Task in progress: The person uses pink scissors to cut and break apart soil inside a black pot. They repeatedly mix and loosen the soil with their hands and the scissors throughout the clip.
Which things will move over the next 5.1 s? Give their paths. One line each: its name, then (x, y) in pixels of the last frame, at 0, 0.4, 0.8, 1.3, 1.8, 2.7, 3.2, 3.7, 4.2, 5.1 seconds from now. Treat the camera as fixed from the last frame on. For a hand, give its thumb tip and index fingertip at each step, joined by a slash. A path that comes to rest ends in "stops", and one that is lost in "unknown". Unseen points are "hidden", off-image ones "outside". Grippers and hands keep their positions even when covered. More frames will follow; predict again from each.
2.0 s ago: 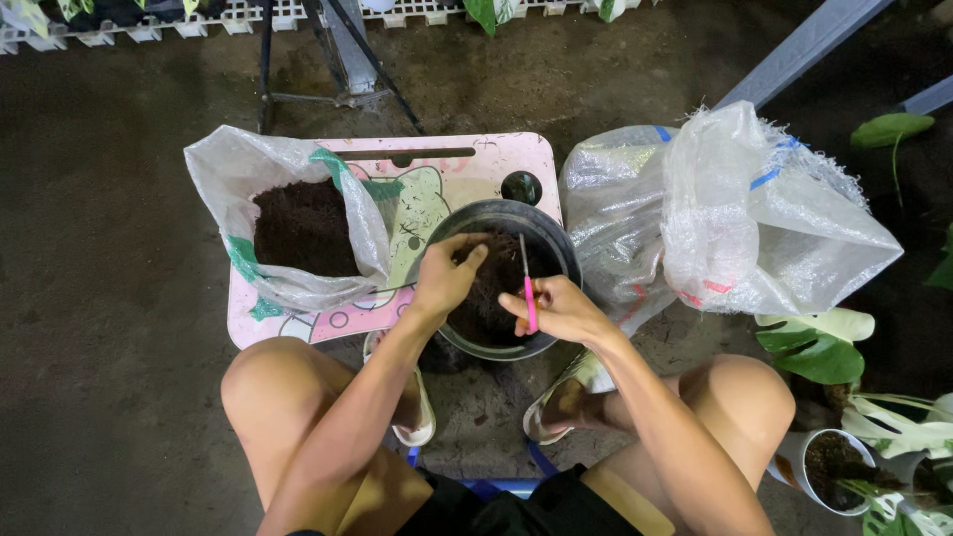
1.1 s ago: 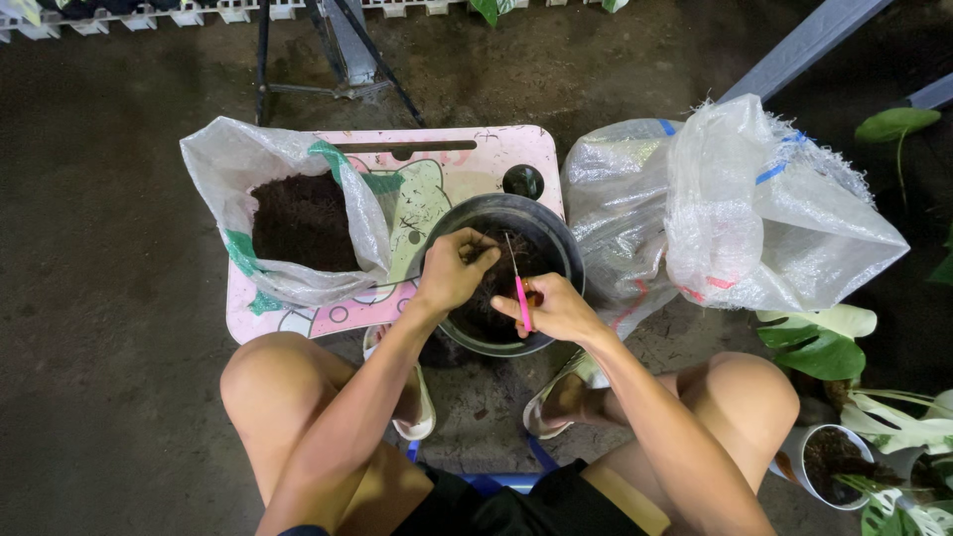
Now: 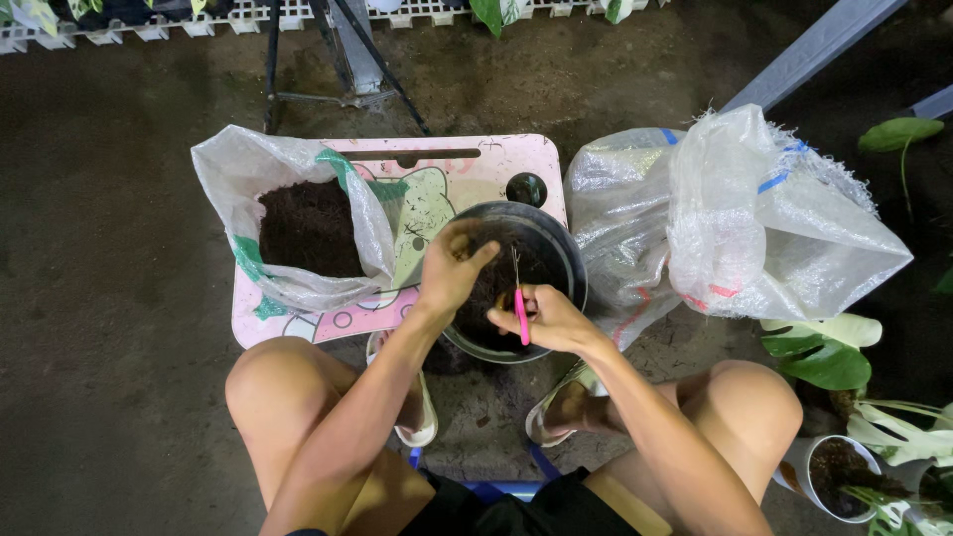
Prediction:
pink scissors: (520, 302) (526, 296) (529, 292) (528, 297) (522, 300) (524, 302) (527, 295) (558, 270) (566, 270) (560, 275)
dark fibrous soil clump: (493, 264) (502, 261) (504, 264) (502, 270) (494, 270) (489, 254) (506, 262) (508, 268) (504, 295) (530, 273)
left hand: (495, 246)/(480, 224) (509, 258)/(502, 247) (508, 260)/(505, 252) (503, 274)/(501, 265) (490, 276)/(487, 269) (490, 242)/(487, 229) (510, 262)/(505, 246) (516, 274)/(517, 264) (478, 243)/(471, 236) (512, 294)/(523, 247)
right hand: (493, 317)/(499, 313) (496, 314)/(507, 302) (503, 309)/(520, 308) (500, 317)/(518, 314) (497, 323)/(516, 320) (496, 321)/(510, 318) (500, 314)/(514, 296) (526, 272)/(539, 250) (533, 277)/(548, 252) (530, 286)/(540, 253)

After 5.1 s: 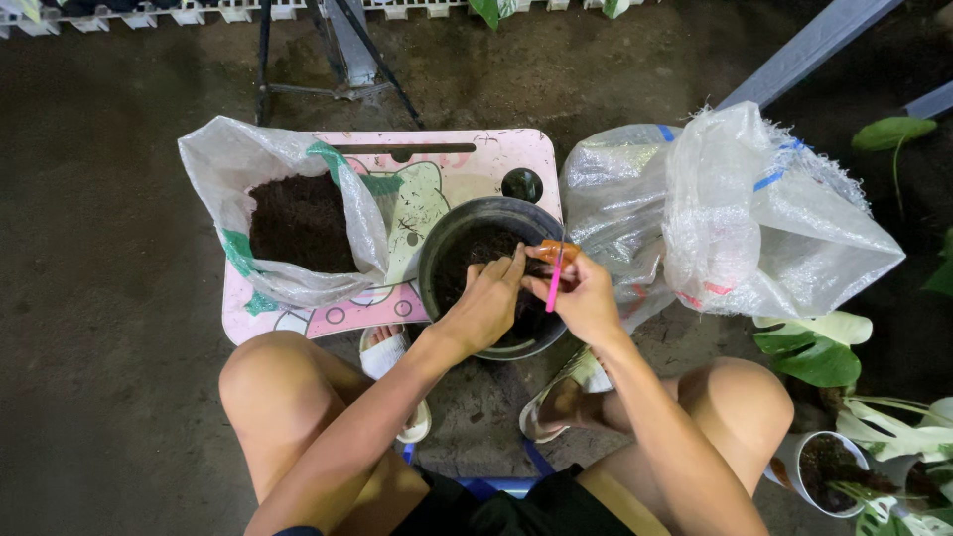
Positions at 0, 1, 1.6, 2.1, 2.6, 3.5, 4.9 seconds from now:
pink scissors: (557, 272) (549, 279) (551, 282) (530, 294) (528, 299) stops
dark fibrous soil clump: (527, 270) (522, 274) (501, 262) (493, 261) (500, 271) (502, 258) (501, 271)
left hand: (508, 291)/(520, 244) (518, 291)/(517, 267) (491, 247)/(485, 238) (485, 242)/(488, 233) (502, 265)/(503, 259) (493, 254)/(496, 245) (497, 263)/(498, 261)
right hand: (527, 283)/(537, 250) (529, 284)/(532, 258) (520, 293)/(526, 293) (509, 313)/(525, 309) (505, 320)/(521, 316) (503, 308)/(520, 318) (498, 317)/(520, 322)

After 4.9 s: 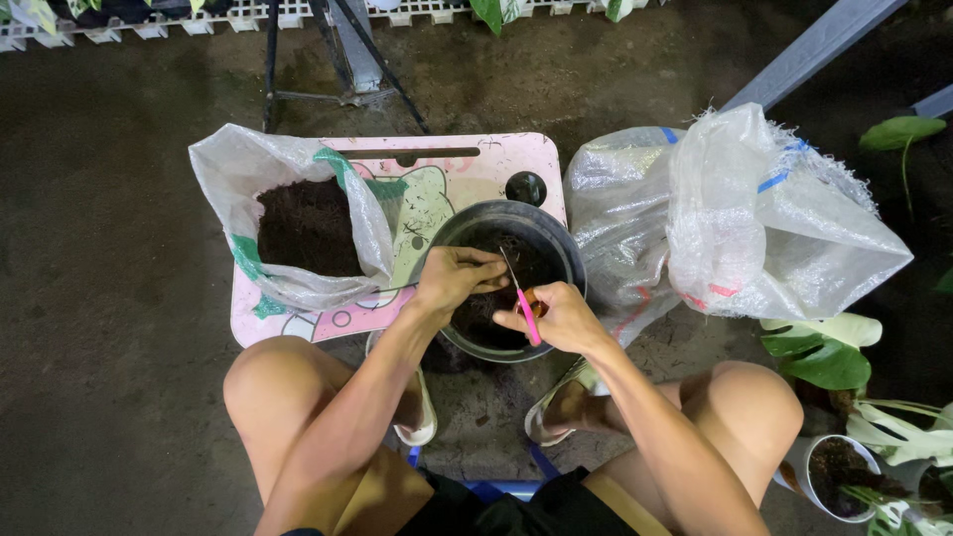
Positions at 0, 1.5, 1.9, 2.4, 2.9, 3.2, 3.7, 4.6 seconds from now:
pink scissors: (524, 304) (522, 307) (561, 287) (571, 285) stops
dark fibrous soil clump: (503, 274) (500, 271) (503, 288) (503, 288) (503, 288) (503, 288) (495, 261) (503, 249)
left hand: (499, 266)/(500, 264) (495, 265)/(494, 259) (483, 264)/(477, 254) (469, 288)/(475, 280) (482, 302)/(485, 273) (490, 273)/(491, 248) (515, 275)/(502, 258) (530, 248)/(525, 243)
right hand: (500, 319)/(522, 324) (499, 327)/(526, 326) (531, 289)/(539, 298) (542, 293)/(548, 294) (542, 290)/(548, 291) (550, 290)/(555, 289) (549, 291)/(555, 293) (548, 305)/(564, 292)

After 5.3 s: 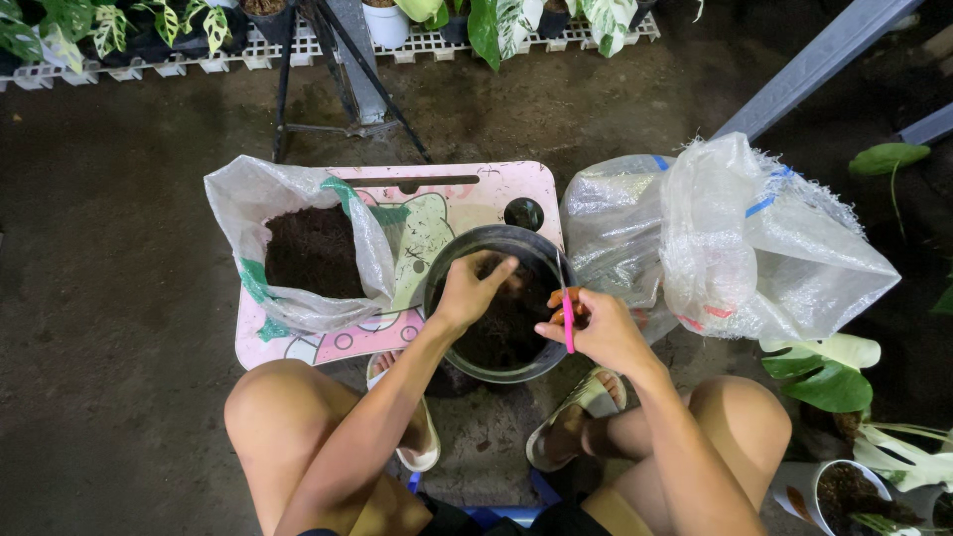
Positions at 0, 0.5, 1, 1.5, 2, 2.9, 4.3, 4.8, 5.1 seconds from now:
pink scissors: (567, 308) (554, 314) (550, 318) (531, 318) (527, 319) (521, 318) (533, 309) (521, 322) (520, 318)
dark fibrous soil clump: (497, 272) (503, 275) (502, 276) (500, 291) (491, 291) (495, 289) (484, 284) (502, 294) (497, 284)
left hand: (513, 266)/(514, 270) (515, 267)/(506, 273) (505, 266)/(502, 252) (504, 287)/(496, 271) (488, 285)/(484, 274) (497, 286)/(491, 276) (481, 271)/(480, 259) (506, 287)/(502, 277) (498, 283)/(494, 270)
right hand: (540, 332)/(553, 307) (535, 341)/(547, 322) (528, 335)/(538, 332) (511, 332)/(521, 333) (507, 336)/(534, 347) (497, 329)/(520, 343) (507, 321)/(519, 328) (494, 339)/(517, 337) (495, 333)/(526, 337)

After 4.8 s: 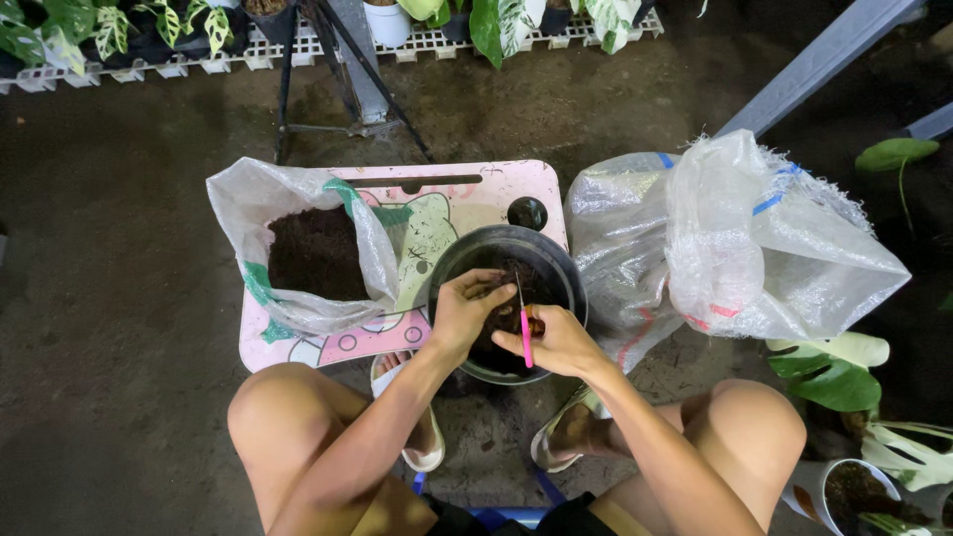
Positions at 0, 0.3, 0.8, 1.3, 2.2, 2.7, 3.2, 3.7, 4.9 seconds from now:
left hand: (509, 288)/(505, 278) (501, 284)/(497, 271) (499, 288)/(494, 284) (499, 287)/(498, 291) (487, 271)/(486, 260) (498, 283)/(497, 277) (499, 290)/(498, 283) (500, 295)/(498, 288) (498, 300)/(494, 291)

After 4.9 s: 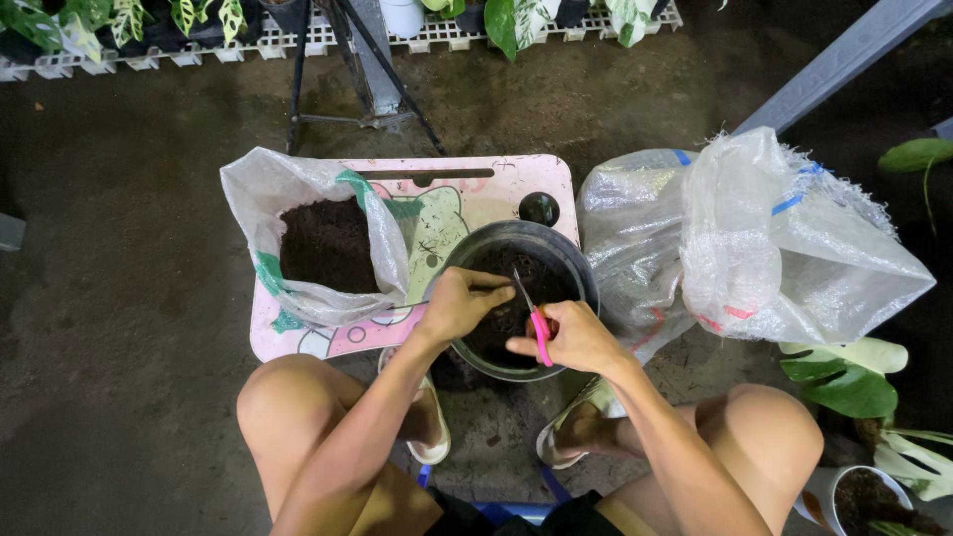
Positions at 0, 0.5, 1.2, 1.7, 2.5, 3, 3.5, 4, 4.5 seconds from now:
left hand: (509, 294)/(505, 284) (503, 298)/(500, 289) (513, 277)/(515, 265) (509, 279)/(510, 266) (504, 276)/(503, 258) (516, 283)/(513, 275) (515, 282)/(515, 269) (518, 288)/(519, 282) (514, 289)/(515, 285)
right hand: (510, 347)/(542, 344) (514, 339)/(546, 344) (513, 345)/(536, 343) (508, 342)/(524, 342) (520, 329)/(525, 334) (510, 330)/(520, 334) (509, 328)/(516, 328) (508, 346)/(524, 347) (508, 345)/(520, 350)

